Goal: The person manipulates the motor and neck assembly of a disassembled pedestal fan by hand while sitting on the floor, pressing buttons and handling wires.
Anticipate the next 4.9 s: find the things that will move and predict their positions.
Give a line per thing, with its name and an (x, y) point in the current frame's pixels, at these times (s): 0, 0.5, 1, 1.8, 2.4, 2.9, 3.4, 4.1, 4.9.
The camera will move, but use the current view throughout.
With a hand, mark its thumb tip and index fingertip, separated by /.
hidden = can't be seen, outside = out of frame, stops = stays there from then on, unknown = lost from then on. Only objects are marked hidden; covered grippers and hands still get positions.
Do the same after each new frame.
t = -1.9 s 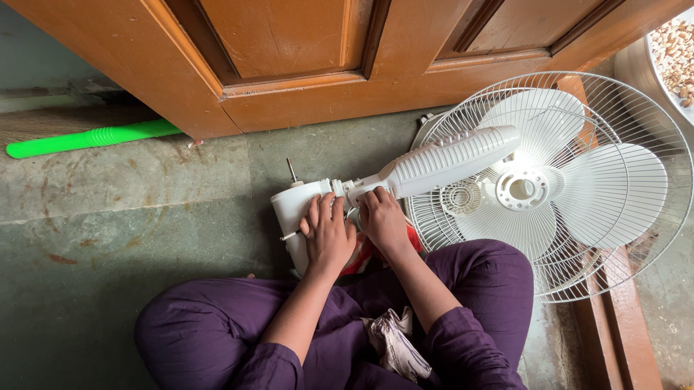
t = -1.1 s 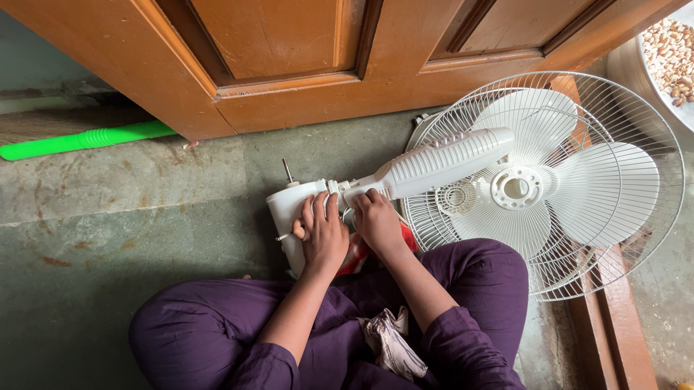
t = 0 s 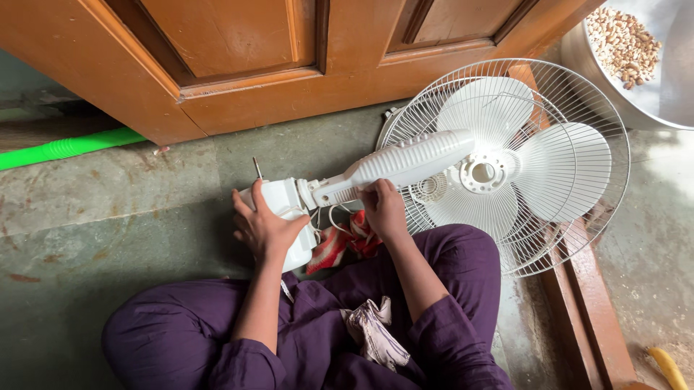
red and cream striped cloth: (345, 241) (347, 240) (348, 239) (345, 240) (364, 231) (365, 230) (357, 236) (363, 232) (373, 223)
left hand: (306, 218)/(257, 179) (294, 215)/(240, 189) (326, 219)/(314, 191) (318, 218)/(323, 185) (328, 223)/(323, 186) stops
right hand: (362, 194)/(370, 191) (367, 191)/(373, 187) (364, 187)/(370, 186) (344, 195)/(347, 193) (385, 172)/(391, 170) (387, 178)/(387, 173) (368, 183)/(370, 180) (382, 177)/(389, 176) (402, 168)/(409, 169)

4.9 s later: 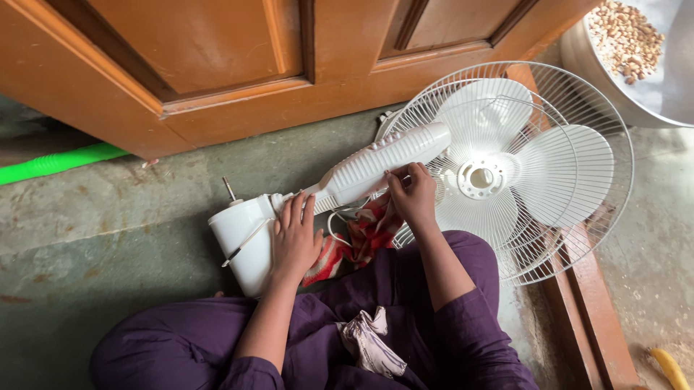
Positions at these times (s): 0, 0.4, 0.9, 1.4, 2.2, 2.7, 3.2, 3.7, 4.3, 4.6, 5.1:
red and cream striped cloth: (362, 233) (369, 231) (374, 227) (387, 219) (392, 205) (387, 212) (379, 228) (373, 237) (371, 238) (376, 234) (383, 225)
right hand: (390, 176)/(397, 176) (403, 167)/(410, 170) (414, 161)/(419, 164) (433, 148)/(436, 154) (449, 136)/(453, 132) (439, 149)/(442, 142) (412, 166)/(415, 166) (388, 179)/(391, 178) (384, 187)/(387, 182) (399, 182)/(401, 178) (418, 165)/(421, 163)

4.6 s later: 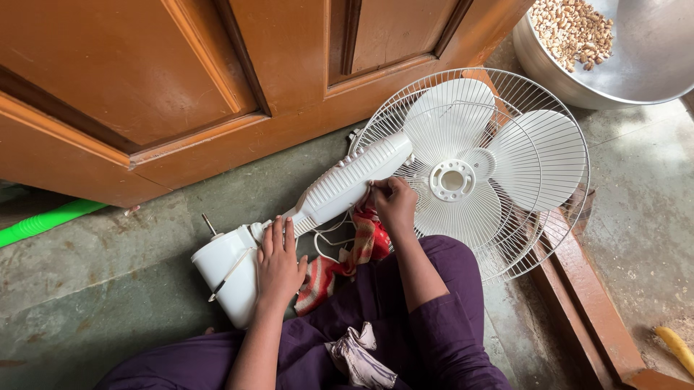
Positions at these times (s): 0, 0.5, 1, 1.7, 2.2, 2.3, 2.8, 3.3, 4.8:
red and cream striped cloth: (362, 244) (367, 234) (371, 228) (369, 229) (364, 238) (363, 239) (364, 233) (368, 227) (364, 239)
right hand: (377, 190)/(378, 186) (392, 171)/(396, 168) (411, 156)/(414, 155) (402, 151)/(412, 139) (385, 172)/(388, 150) (382, 173)/(384, 153) (386, 164)/(389, 154) (402, 152)/(408, 144) (385, 179)/(377, 173)

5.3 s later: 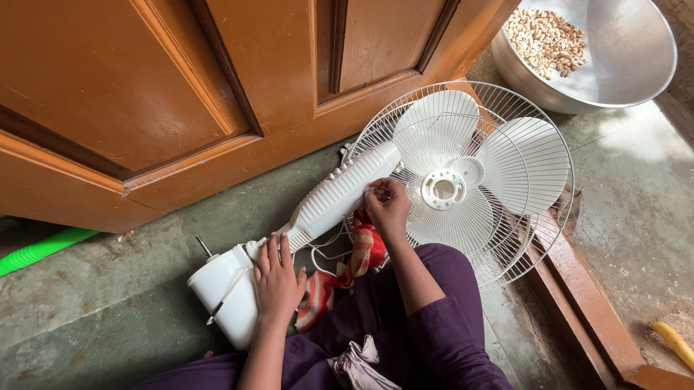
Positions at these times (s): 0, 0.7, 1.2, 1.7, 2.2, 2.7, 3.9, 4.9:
right hand: (368, 191)/(375, 186) (372, 191)/(379, 183) (374, 191)/(383, 186) (375, 191)/(379, 186) (381, 190)/(375, 185) (376, 196)/(371, 185) (388, 177)/(392, 167) (372, 188)/(376, 176)

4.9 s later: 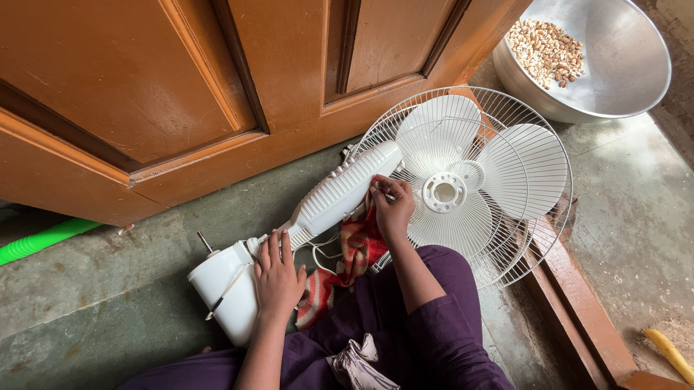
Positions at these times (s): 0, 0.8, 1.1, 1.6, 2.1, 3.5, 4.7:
right hand: (373, 188)/(377, 177) (390, 170)/(396, 159) (401, 164)/(410, 159) (395, 165)/(399, 156) (384, 177)/(386, 170) (356, 204)/(358, 198) (387, 178)/(389, 172)

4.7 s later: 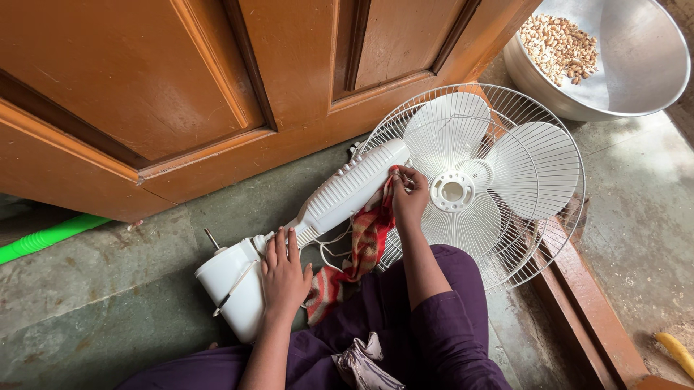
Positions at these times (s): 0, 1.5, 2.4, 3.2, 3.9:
red and cream striped cloth: (365, 241) (356, 260) (360, 251) (358, 253) (352, 263)
right hand: (395, 175)/(397, 169) (352, 206)/(353, 201) (377, 200)/(376, 197) (362, 196)/(376, 183) (349, 204)/(358, 193)

